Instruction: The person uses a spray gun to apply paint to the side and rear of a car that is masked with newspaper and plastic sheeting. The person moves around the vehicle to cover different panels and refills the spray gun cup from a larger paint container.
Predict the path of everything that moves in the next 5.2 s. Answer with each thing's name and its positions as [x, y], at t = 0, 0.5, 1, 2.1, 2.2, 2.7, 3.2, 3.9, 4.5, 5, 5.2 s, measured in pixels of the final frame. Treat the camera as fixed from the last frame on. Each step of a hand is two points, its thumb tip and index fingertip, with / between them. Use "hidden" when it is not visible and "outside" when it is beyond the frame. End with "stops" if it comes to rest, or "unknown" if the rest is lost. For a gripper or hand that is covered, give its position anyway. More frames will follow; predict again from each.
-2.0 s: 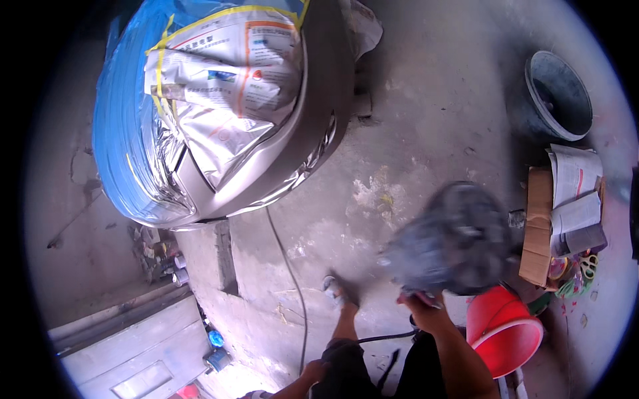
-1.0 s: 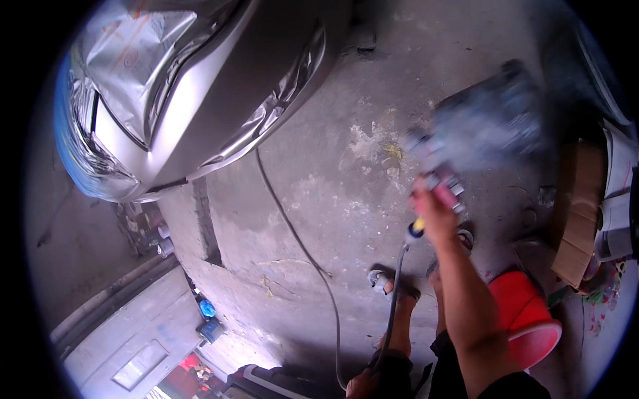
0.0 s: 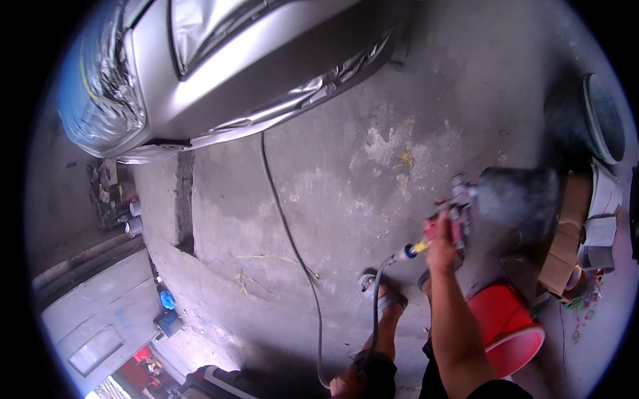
paint spray gun with plastic-wrapped cup: [494, 201] [447, 141] [453, 127] [553, 67] [559, 61] [569, 112] [532, 51] hidden outside hidden outside
long grey air hose: [374, 329] [399, 308] [434, 313] [507, 259] [505, 257] [508, 250] [536, 241] [543, 153] [540, 136] [546, 112] [552, 119]
left hand: [361, 370]/[354, 367] [361, 358]/[355, 356] [414, 371]/[409, 363] [496, 316]/[485, 313] [490, 318]/[477, 316] [487, 327]/[468, 334] [531, 299]/[511, 315] [548, 194]/[533, 215] [539, 161]/[524, 181] [565, 140]/[556, 151] [576, 151]/[568, 156]
right hand: [438, 217]/[431, 212] [426, 182]/[422, 186] [452, 162]/[448, 160] [539, 94]/[536, 96] [545, 86]/[542, 89] [564, 135]/[557, 126] [556, 90]/[554, 94] [561, 22]/[556, 26] [545, 5]/[543, 12] unknown

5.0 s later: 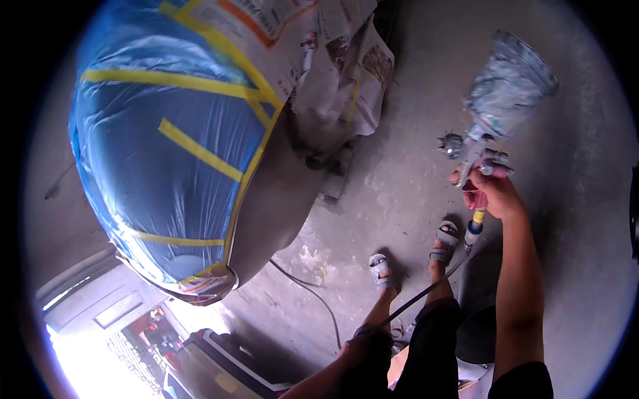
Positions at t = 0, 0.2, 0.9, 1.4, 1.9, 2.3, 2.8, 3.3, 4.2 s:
paint spray gun with plastic-wrapped cup: [495, 112] [424, 109] [575, 166] outside hidden hidden hidden hidden hidden
long grey air hose: [407, 304] [422, 304] [411, 303] [307, 337] [424, 337] [478, 277] [507, 220] [520, 168] hidden
left hand: [370, 342]/[367, 340] [391, 347]/[390, 342] [382, 342]/[375, 341] [367, 361]/[365, 356] [352, 371]/[347, 365] [396, 395]/[389, 391] [470, 393]/[468, 397] [442, 397]/[436, 395] unknown
right hand: [475, 171]/[464, 175] [435, 162]/[435, 170] [526, 200]/[523, 188] outside/[339, 393] unknown

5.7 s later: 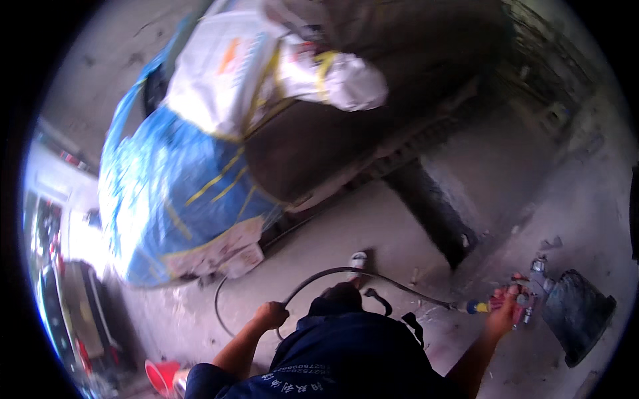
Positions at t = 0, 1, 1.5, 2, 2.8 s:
paint spray gun with plastic-wrapped cup: [559, 304] [601, 210] [601, 153] [597, 114] [582, 75]
long grey air hose: [344, 269] [443, 169] [494, 151] [509, 123] [521, 107]
left hand: [285, 315]/[281, 314] [403, 204]/[408, 204] [471, 162]/[468, 167] [505, 140]/[500, 145] [529, 126]/[529, 129]
right hand: [516, 285]/[512, 281] [577, 188]/[577, 185] [580, 142]/[579, 142] [581, 106]/[580, 105] [571, 75]/[570, 75]

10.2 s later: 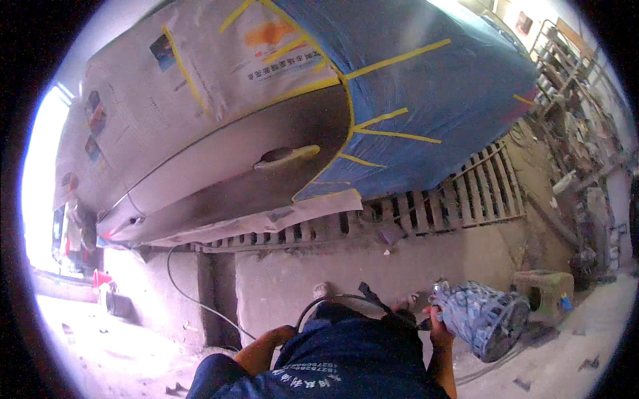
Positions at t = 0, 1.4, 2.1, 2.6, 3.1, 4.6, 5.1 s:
paint spray gun with plastic-wrapped cup: [469, 312] [578, 199] [596, 197] [599, 172] [587, 138] [540, 54] [526, 36]
long grey air hose: [334, 296] [442, 312] [485, 243] [492, 190] hidden [505, 109] [500, 90]
left hand: [298, 341]/[299, 339] [451, 358]/[448, 359] [488, 307]/[485, 312] [487, 230]/[484, 234] unknown
right hand: [435, 307]/[434, 302] [560, 215]/[553, 215] [580, 197]/[575, 194] [582, 164]/[579, 164] [575, 135]/[572, 134] [534, 57]/[531, 58] [518, 38]/[515, 39]

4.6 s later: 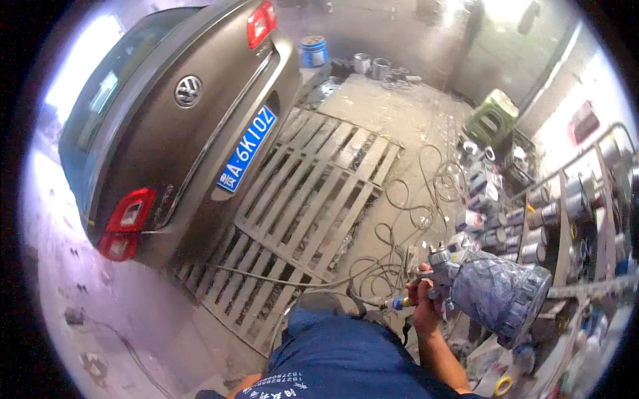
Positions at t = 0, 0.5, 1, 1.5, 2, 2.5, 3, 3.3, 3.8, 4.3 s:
paint spray gun with plastic-wrapped cup: [479, 287] [527, 192] [541, 146] [516, 112] [514, 102] [497, 104] [500, 103] [502, 116] [497, 118] [496, 116]
long grey air hose: [324, 286] [386, 252] [468, 128] [478, 93] [466, 91] [451, 85] [472, 78] [473, 87] [485, 100] [487, 102]
left hand: [263, 378]/[263, 380] [299, 330]/[299, 332] [390, 140]/[388, 139] [494, 111]/[493, 96] [489, 112]/[492, 103] [469, 108]/[478, 104] [484, 106]/[496, 102] [491, 120]/[503, 117] [485, 121]/[496, 125] [483, 118]/[495, 122]
right hand: [419, 283]/[419, 271] [484, 183]/[479, 181] [511, 133]/[509, 135] [494, 97]/[496, 98] [534, 87]/[534, 98] [509, 93]/[518, 102] [507, 100]/[516, 108] [510, 115]/[516, 124] [500, 112]/[504, 108] [503, 110]/[501, 105]

